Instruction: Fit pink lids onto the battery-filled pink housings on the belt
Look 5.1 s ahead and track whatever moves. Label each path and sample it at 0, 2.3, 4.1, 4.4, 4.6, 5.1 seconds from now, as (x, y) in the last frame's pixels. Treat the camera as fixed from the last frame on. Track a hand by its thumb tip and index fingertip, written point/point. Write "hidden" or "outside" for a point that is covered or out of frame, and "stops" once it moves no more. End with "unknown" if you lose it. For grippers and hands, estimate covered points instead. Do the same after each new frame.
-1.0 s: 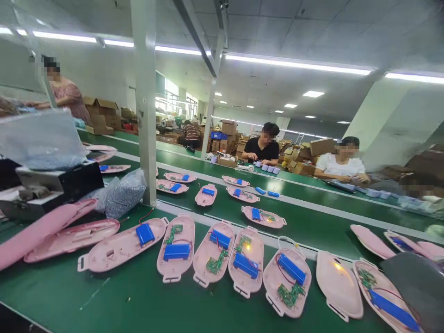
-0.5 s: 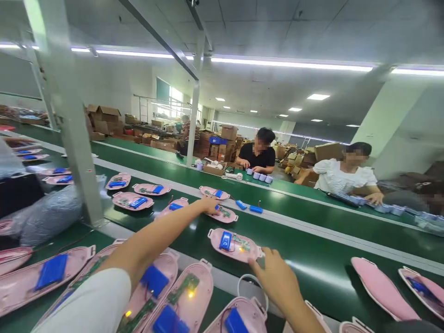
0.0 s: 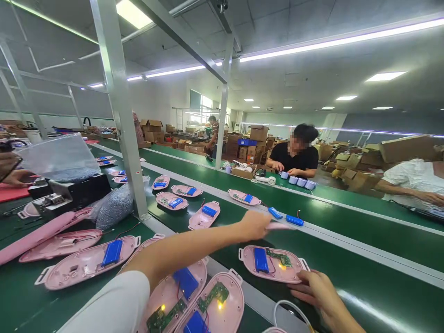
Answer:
right hand: (295, 271)/(298, 267) outside unknown

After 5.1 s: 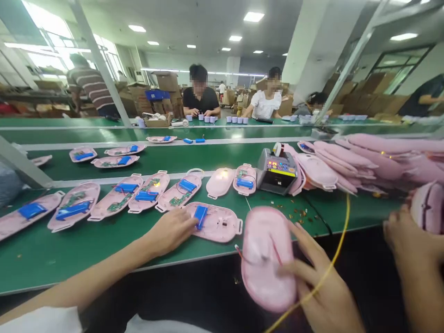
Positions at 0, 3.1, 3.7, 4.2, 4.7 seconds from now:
pink housing with blue battery: (210, 222) (3, 259) stops
pink lid with red wires: hidden (232, 192) (226, 208) (225, 207) (213, 196)
pink housing with battery and circuit board: hidden (181, 201) (211, 218) (204, 222) (200, 216)
left hand: (194, 228)/(196, 227) (162, 184)/(163, 188) (182, 222)/(186, 229) (197, 216)/(200, 223) (177, 207)/(183, 208)

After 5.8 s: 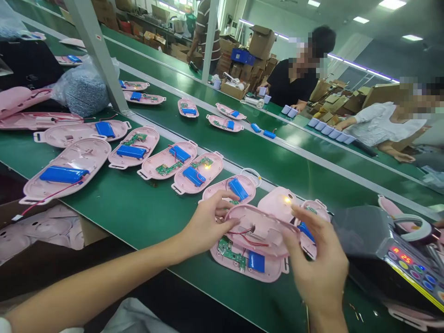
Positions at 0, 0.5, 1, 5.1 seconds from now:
pink lid with red wires: (260, 231) (254, 229) (248, 227) hidden
right hand: (279, 229)/(292, 212) (346, 255)/(339, 252) (411, 303)/(399, 306) unknown

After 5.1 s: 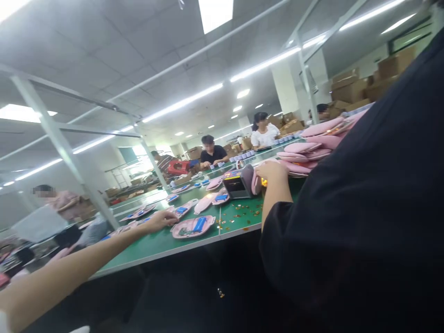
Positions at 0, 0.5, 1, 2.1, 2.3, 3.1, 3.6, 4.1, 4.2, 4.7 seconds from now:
pink housing with battery and circuit board: (193, 227) (195, 226) (187, 227) (183, 232) stops
pink lid with red wires: hidden hidden (182, 238) (181, 205) (182, 203) (178, 213) (182, 215) (181, 213) (183, 215) (179, 213)
left hand: (181, 222)/(176, 224) (189, 217)/(187, 223) (173, 210)/(177, 215) (170, 212)/(170, 211) (171, 214)/(173, 215) (173, 212)/(178, 213) (175, 214)/(181, 214) (175, 211)/(179, 212) (175, 213)/(180, 213) (171, 212)/(178, 213)

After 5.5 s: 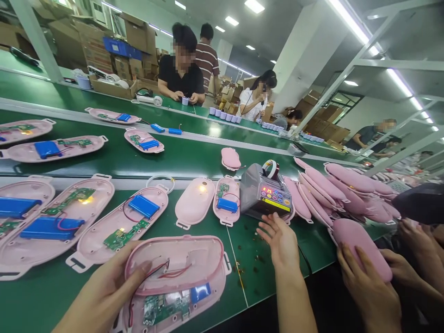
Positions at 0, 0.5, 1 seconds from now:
pink lid with red wires: (175, 264) (164, 268) (151, 273)
left hand: (151, 258)/(154, 251) (152, 261)/(161, 247) (141, 266)/(152, 258)
right hand: (272, 213)/(267, 218) (189, 259)/(190, 270) (150, 253)/(159, 264)

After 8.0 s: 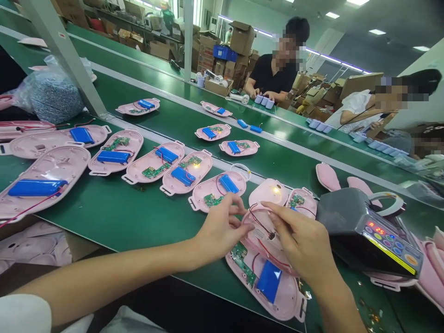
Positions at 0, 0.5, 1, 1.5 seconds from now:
pink lid with red wires: (269, 236) (263, 228) (263, 227) (267, 226)
right hand: (277, 215)/(265, 206) (277, 215)/(276, 235) (256, 212)/(253, 208) (389, 265)/(356, 257)

